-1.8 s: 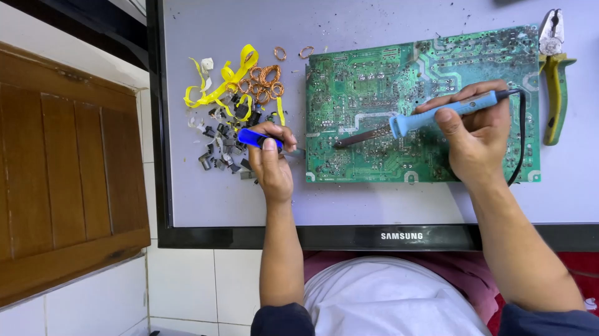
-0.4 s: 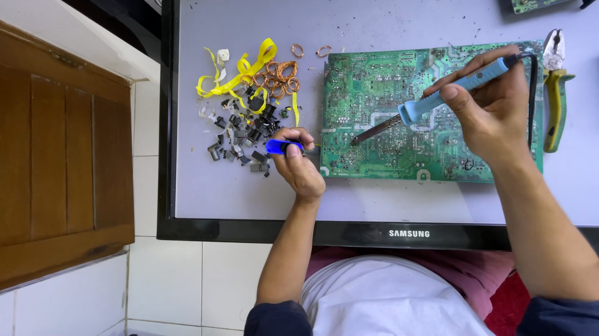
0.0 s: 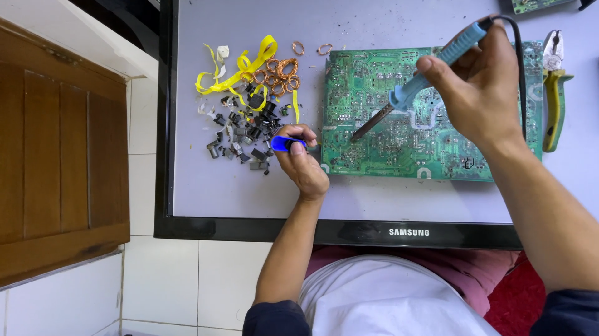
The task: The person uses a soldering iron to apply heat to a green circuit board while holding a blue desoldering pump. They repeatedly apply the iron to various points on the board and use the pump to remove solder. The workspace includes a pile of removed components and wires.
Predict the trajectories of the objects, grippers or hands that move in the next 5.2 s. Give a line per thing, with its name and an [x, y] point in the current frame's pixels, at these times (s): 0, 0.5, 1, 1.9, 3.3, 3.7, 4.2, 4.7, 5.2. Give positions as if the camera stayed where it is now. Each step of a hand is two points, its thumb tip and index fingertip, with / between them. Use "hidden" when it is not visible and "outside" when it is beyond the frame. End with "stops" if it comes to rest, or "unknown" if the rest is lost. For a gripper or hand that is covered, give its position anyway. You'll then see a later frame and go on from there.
light blue soldering iron: [418, 83] [390, 91] [400, 74] [449, 108] [404, 113] [409, 87] [439, 100] [457, 112] [461, 116]
blue desoldering pump: [294, 145] [293, 143] [293, 143] [295, 137] [297, 136] [297, 138] [281, 136] [307, 135] [329, 126]
left hand: [297, 146]/[301, 134] [296, 142]/[299, 132] [297, 143]/[300, 131] [296, 136]/[300, 125] [300, 136]/[305, 126] [299, 138]/[305, 127] [276, 133]/[282, 124] [305, 132]/[312, 124] [329, 125]/[336, 113]
right hand: [421, 57]/[461, 58] [379, 94]/[391, 74] [386, 55]/[421, 44] [472, 95]/[491, 87] [399, 115]/[416, 97] [407, 55]/[445, 56] [459, 70]/[479, 72] [488, 93]/[504, 95] [494, 98]/[507, 101]

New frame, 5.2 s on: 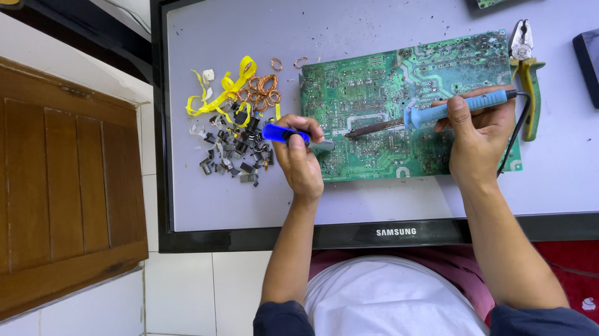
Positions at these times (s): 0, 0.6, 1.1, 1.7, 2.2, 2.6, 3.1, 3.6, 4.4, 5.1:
light blue soldering iron: [429, 115] [416, 122] [411, 121] [408, 121] [411, 120] [418, 119] [417, 118] [422, 114] [413, 122] [409, 144]
blue desoldering pump: [298, 138] [271, 138] [262, 140] [270, 145] [270, 147] [280, 145] [277, 137] [273, 144] [272, 136] [270, 136]
left hand: [297, 137]/[304, 125] [288, 130]/[275, 123] [265, 130]/[263, 127] [250, 150]/[282, 146] [253, 145]/[283, 153] [272, 142]/[296, 152] [275, 135]/[291, 134] [265, 141]/[289, 144] [270, 136]/[283, 130] [269, 136]/[283, 132]
right hand: [456, 96]/[472, 97] [441, 106]/[454, 103] [435, 104]/[447, 102] [432, 103]/[443, 100] [434, 101]/[445, 100] [444, 100]/[455, 98] [441, 100]/[458, 96] [448, 96]/[465, 93] [435, 106]/[454, 103] [430, 139]/[453, 132]

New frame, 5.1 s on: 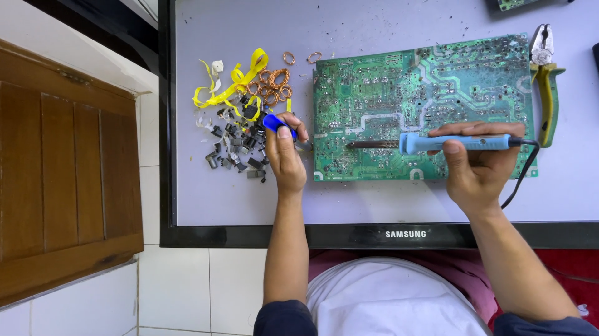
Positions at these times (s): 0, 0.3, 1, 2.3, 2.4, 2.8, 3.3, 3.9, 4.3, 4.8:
light blue soldering iron: [429, 144] [427, 146] [434, 142] [431, 129] [429, 128] [415, 116] [430, 86] [411, 107] [435, 103] [425, 104]
right hand: [452, 140]/[476, 134] [448, 146]/[474, 139] [457, 144]/[481, 134] [448, 129]/[478, 109] [448, 129]/[477, 107] [431, 121]/[450, 88] [439, 59]/[481, 42] [425, 86]/[457, 69] [444, 81]/[483, 66] [434, 82]/[470, 65]

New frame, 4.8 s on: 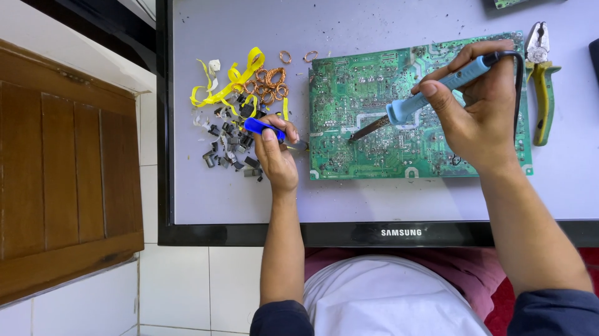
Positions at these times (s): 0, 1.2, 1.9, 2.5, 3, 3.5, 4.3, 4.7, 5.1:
light blue soldering iron: [416, 103] [428, 102] [439, 101] [434, 104] [418, 104] [362, 132] [416, 101] [421, 102] [432, 109]
blue desoldering pump: [273, 133] [274, 133] [271, 135] [272, 135] [272, 134] [268, 135] [270, 136] [268, 134] [310, 130]
left hand: [268, 132]/[283, 128] [269, 132]/[284, 128] [264, 134]/[280, 129] [265, 134]/[280, 130] [267, 133]/[282, 128] [259, 134]/[274, 130] [258, 132]/[272, 127] [284, 128]/[264, 117] [330, 127]/[316, 117]
right hand: [425, 81]/[461, 64] [444, 91]/[467, 75] [461, 78]/[489, 68] [455, 80]/[482, 70] [422, 82]/[460, 66] [340, 134]/[353, 121] [415, 81]/[449, 65] [431, 93]/[450, 69] [441, 91]/[471, 69]

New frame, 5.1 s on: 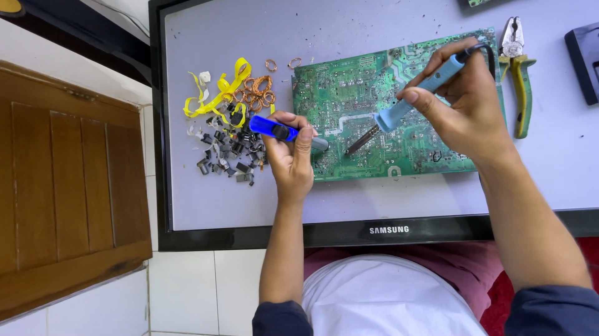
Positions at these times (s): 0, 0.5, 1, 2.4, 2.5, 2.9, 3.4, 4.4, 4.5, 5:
light blue soldering iron: [402, 108] [411, 105] [418, 147] [402, 186] [401, 187] [385, 195] [383, 200] [378, 208] [378, 207] [370, 200]
blue desoldering pump: [288, 134] [302, 136] [240, 151] [258, 127] [258, 125] [267, 117] stops
left hand: [307, 130]/[293, 121] [323, 133]/[314, 130] [244, 141]/[236, 142] [282, 121]/[274, 123] [283, 122]/[275, 122] [292, 121]/[284, 121] stops
right hand: [408, 90]/[434, 68] [415, 94]/[449, 74] [430, 154]/[463, 142] [414, 208]/[425, 198] [415, 210]/[426, 200] [396, 219]/[404, 219] [396, 227]/[397, 223] [389, 238]/[392, 237] [389, 238]/[392, 236] [378, 231]/[377, 227]

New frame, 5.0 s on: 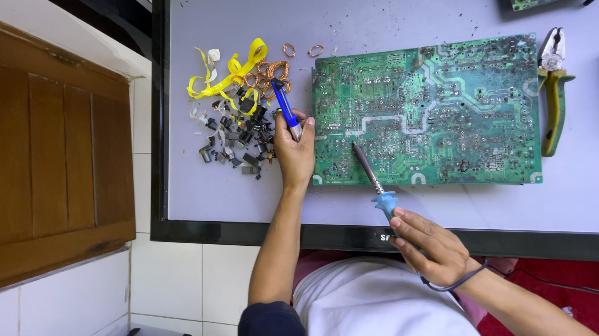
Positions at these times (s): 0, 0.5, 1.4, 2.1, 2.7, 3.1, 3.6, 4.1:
light blue soldering iron: [390, 209] [404, 212] [448, 146] [403, 70] [382, 66] [385, 68] [382, 82] [438, 138]
right hand: [395, 242]/[397, 238] [412, 243]/[420, 241] [471, 144]/[504, 136] [408, 30]/[424, 15] [382, 36]/[387, 20] [386, 40]/[391, 17] [367, 61]/[371, 35] [454, 138]/[494, 124]

